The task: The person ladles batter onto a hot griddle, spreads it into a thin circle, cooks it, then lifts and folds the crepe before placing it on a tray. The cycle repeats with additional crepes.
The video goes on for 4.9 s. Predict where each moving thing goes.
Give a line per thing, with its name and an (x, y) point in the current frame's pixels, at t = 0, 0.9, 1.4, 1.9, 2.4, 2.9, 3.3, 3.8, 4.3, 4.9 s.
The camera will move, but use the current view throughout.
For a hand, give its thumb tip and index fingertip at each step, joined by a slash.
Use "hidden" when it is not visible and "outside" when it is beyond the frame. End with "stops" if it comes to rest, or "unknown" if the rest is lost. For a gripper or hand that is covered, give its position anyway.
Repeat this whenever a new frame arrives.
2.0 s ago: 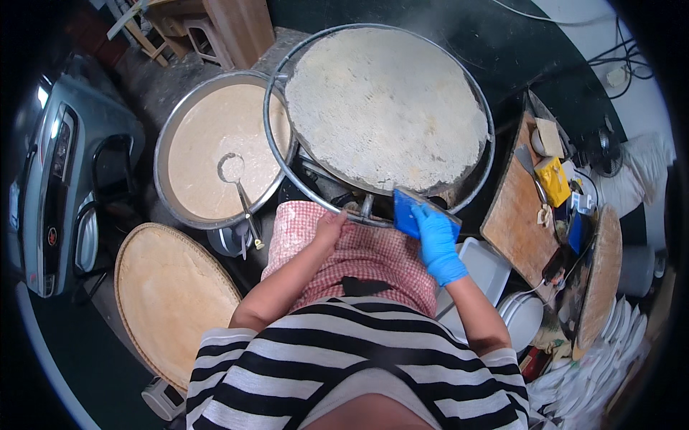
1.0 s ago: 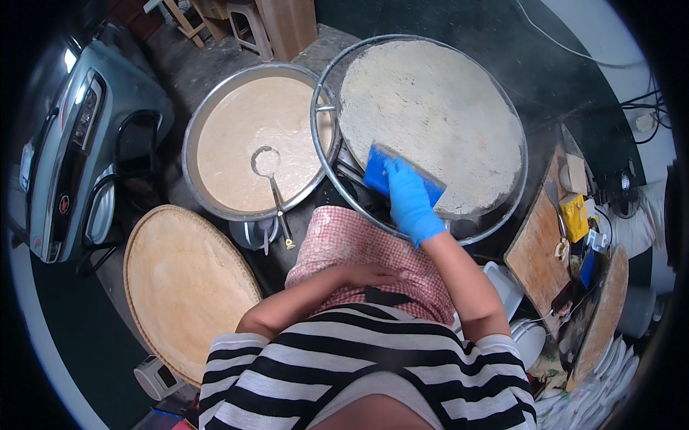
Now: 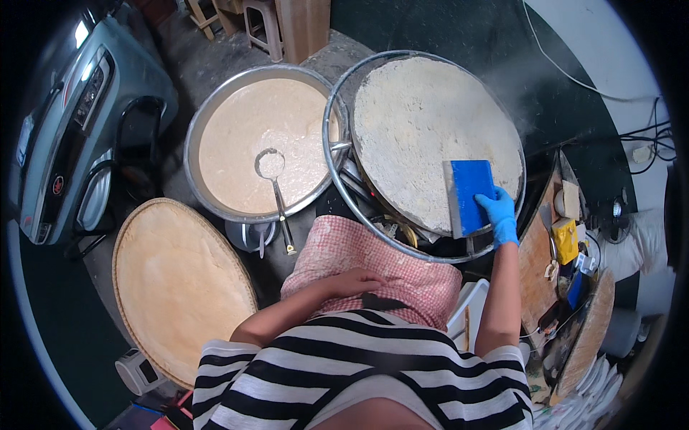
blue scraper: (469, 198) (388, 190) (425, 237) (439, 263) (431, 260) (422, 257) (422, 241) (402, 232) (383, 202) (371, 171)
round rotating griddle with metal ring: (435, 148) (435, 148) (439, 150) (441, 151) (448, 154) (441, 152) stops
left hand: (378, 287)/(383, 286) (374, 281)/(381, 278) (332, 179)/(323, 175) (348, 199)/(354, 204) (382, 231)/(383, 238) (342, 222)/(344, 223) (342, 222)/(344, 224) (342, 222)/(345, 226) (343, 221)/(346, 225) (353, 201)/(356, 205)
right hand: (474, 198)/(482, 191) (413, 206)/(403, 187) (429, 258)/(423, 237) (449, 277)/(442, 267) (439, 275)/(428, 268) (426, 277)/(420, 266) (426, 265)/(428, 252) (423, 249)/(416, 232) (407, 216)/(398, 202) (393, 186)/(388, 174)

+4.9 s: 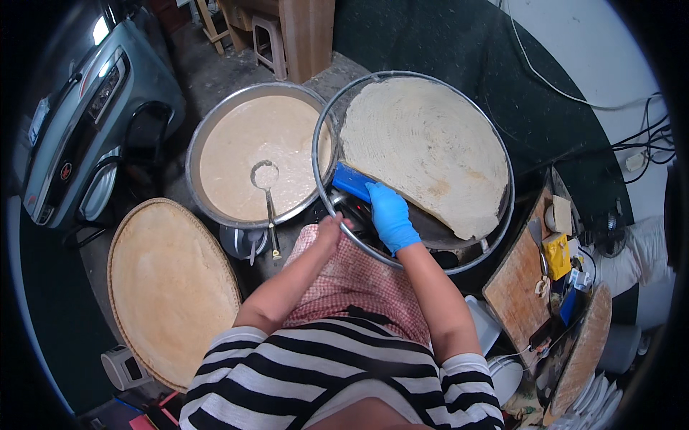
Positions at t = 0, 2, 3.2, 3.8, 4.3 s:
blue scraper: (354, 182) (354, 151) (407, 131) hidden hidden
large thin crepe: (424, 154) (436, 146) (456, 146) (436, 136) (431, 147)
left hand: (340, 213)/(343, 217) (361, 237)/(364, 244) (320, 226)/(323, 222) stops
right hand: (375, 197)/(371, 186) (375, 162)/(371, 157) (420, 137)/(417, 137) (420, 151)/(427, 142) (421, 160)/(427, 152)

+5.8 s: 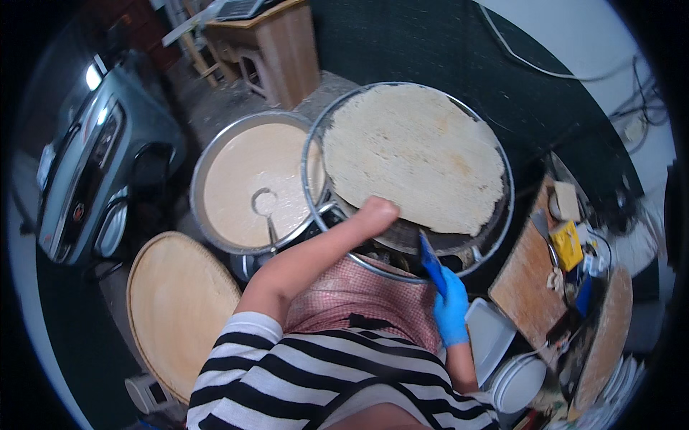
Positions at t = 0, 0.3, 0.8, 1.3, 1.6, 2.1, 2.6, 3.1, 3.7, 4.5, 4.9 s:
blue scraper: (432, 263) (481, 291) (464, 260) (446, 230) (431, 220) (393, 222) (386, 225) (403, 231) (525, 286) stops
large thin crepe: (413, 159) (367, 195) (232, 261) (148, 319) (163, 337) (178, 345) (195, 350) (187, 337) (178, 310) stops
left hand: (390, 218)/(389, 217) (450, 205)/(453, 192) (195, 202)/(196, 193) (173, 353)/(171, 350) (198, 371)/(200, 373) (228, 370)/(231, 372) (247, 387)/(248, 389) (250, 390)/(244, 391) (264, 251)/(254, 244) (276, 243)/(275, 246) (265, 239)/(265, 248)
right hand: (444, 289)/(445, 270) (476, 297)/(484, 283) (466, 262)/(480, 240) (442, 224)/(450, 202) (448, 233)/(455, 209) (427, 234)/(428, 207) (423, 235)/(422, 211) (438, 243)/(438, 220) (529, 293)/(529, 292) (444, 364)/(442, 367) (457, 363)/(456, 369)

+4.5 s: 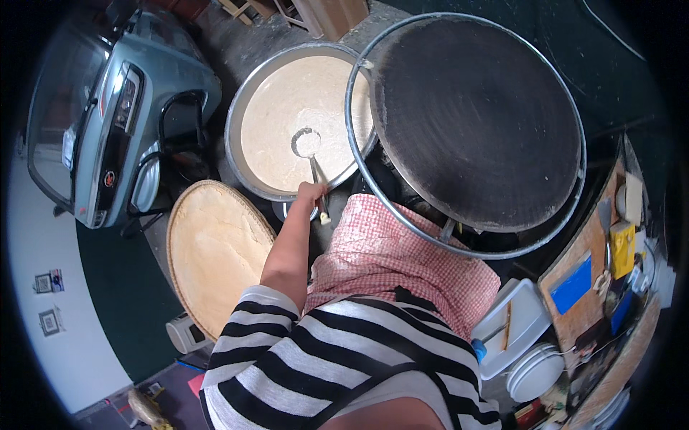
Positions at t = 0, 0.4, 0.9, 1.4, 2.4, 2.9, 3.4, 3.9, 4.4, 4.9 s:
metal ladle: (315, 172) (291, 170) (341, 151) (321, 155) (280, 169) (376, 119) (390, 95) (327, 120) (315, 189) (310, 186)
wooden T-shaped batter spreader with metal handle: (502, 328) (512, 326) (514, 330) (515, 344) (520, 355) (563, 230) (510, 82) (439, 79) (444, 100) (449, 131)
left hand: (321, 186)/(320, 189) (308, 185)/(307, 196) (354, 166)/(356, 171) (327, 170)/(337, 167) (279, 175)/(293, 173) (381, 152)/(382, 144) (382, 151)/(381, 136) (319, 163)/(329, 154) (309, 210)/(312, 208) (406, 199)/(402, 196)
right hand: (477, 335)/(474, 338) (489, 336)/(486, 342) (491, 340)/(487, 346) (501, 351)/(492, 355) (498, 353)/(487, 358) (529, 264)/(540, 251) (505, 122)/(518, 96) (450, 104)/(450, 84) (459, 140)/(459, 111) (467, 176)/(463, 143)

